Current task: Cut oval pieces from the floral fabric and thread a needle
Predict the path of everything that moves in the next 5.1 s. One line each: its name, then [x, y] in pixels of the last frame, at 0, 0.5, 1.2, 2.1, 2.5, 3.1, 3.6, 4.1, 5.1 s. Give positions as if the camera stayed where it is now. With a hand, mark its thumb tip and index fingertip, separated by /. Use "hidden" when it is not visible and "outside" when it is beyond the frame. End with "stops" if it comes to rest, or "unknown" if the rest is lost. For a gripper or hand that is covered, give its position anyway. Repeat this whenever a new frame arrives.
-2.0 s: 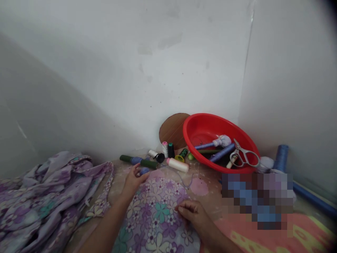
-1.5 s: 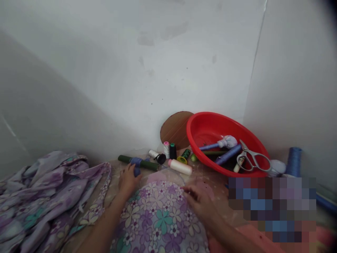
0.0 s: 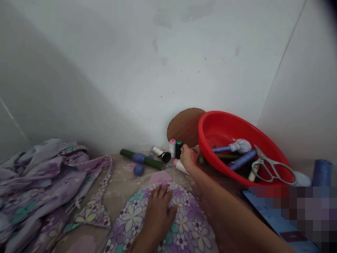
large white thread spool with pink core: [180, 166] [180, 166] [180, 166] [180, 166] [180, 166] [180, 166] [180, 166] [185, 168] [194, 140]
left hand: [174, 207]/[173, 192] [174, 207]/[173, 192] [179, 154]/[177, 146] [176, 148]/[177, 146] [178, 167]/[180, 174] [178, 212]/[176, 221] [177, 213]/[177, 221] [178, 215]/[176, 223] [177, 217]/[176, 225]
right hand: [183, 149]/[182, 150] [183, 149]/[183, 150] [183, 149]/[183, 150] [184, 153]/[184, 154] [181, 165]/[181, 165] [176, 206]/[178, 208] [178, 202]/[179, 209] [195, 177]/[194, 166] [211, 143]/[203, 144]

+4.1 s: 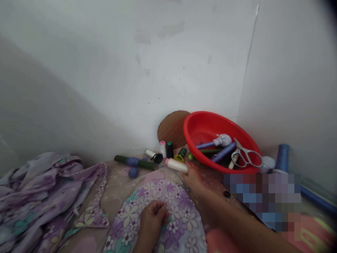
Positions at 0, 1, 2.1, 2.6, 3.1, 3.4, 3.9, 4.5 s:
large white thread spool with pink core: [177, 166] [179, 139] [180, 162] [182, 161] stops
left hand: [168, 205]/[167, 212] [168, 207]/[167, 214] [169, 207]/[168, 214] [168, 208]/[168, 213] [167, 203]/[165, 207] [168, 203]/[167, 207] [170, 206]/[171, 210] [173, 211]/[173, 213]
right hand: [184, 172]/[183, 163] [189, 141]/[185, 142] [179, 157]/[179, 153] [180, 156]/[181, 150] [180, 164]/[180, 151] [183, 169]/[183, 162] [172, 202]/[169, 199] [173, 209]/[172, 204]

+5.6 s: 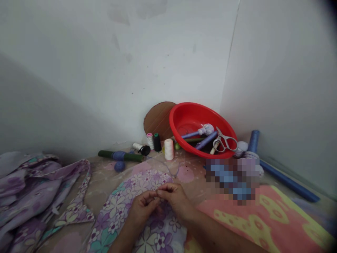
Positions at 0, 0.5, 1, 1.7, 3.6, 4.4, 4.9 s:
oval floral fabric piece: [137, 209] [137, 209] [137, 209] [139, 219] [147, 241] [150, 238] [150, 238]
left hand: [161, 200]/[162, 198] [145, 186]/[144, 181] [106, 224]/[105, 217] outside outside/[110, 246] outside/[110, 248] [105, 245]/[106, 234]
right hand: [158, 193]/[157, 193] [163, 185]/[159, 183] unknown

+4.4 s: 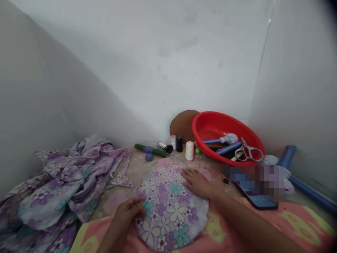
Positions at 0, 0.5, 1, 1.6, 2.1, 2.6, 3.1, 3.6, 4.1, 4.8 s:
oval floral fabric piece: [171, 204] [171, 204] [169, 169] [143, 155] [130, 175] [130, 178] stops
pink and yellow towel: [221, 235] [221, 235] [221, 235] [221, 235] [221, 235] [221, 235] [221, 235] [192, 238] outside outside
left hand: [144, 203]/[145, 202] [146, 192]/[145, 189] [150, 154]/[150, 153] [128, 122]/[128, 120] [115, 178]/[114, 177] [152, 178]/[152, 178] [149, 178]/[148, 178] [142, 204]/[139, 212] [135, 205]/[134, 201] [119, 217]/[119, 215]
right hand: [184, 183]/[181, 172] [176, 250]/[167, 218] [186, 173]/[190, 177] [160, 141]/[161, 149] [151, 183]/[146, 175] [165, 188]/[165, 176] [178, 181]/[176, 173] [220, 203]/[218, 199] [224, 204]/[224, 201] [213, 249]/[197, 214]

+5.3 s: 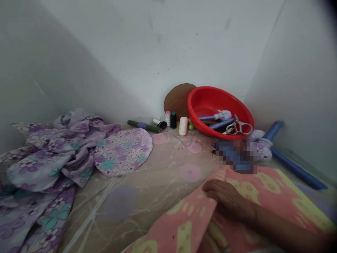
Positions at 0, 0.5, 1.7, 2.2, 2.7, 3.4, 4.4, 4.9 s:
pink and yellow towel: [221, 218] [168, 220] [196, 222] [220, 176] stops
smartphone: [234, 157] [234, 157] [234, 157] [234, 157] [234, 157] [228, 150] [231, 149] [235, 153]
right hand: [215, 199]/[207, 199] [193, 178]/[195, 179] outside/[187, 235] [212, 208]/[202, 182] [209, 189]/[202, 175] [224, 154]/[230, 148] [228, 153]/[234, 143] [212, 151]/[213, 149]

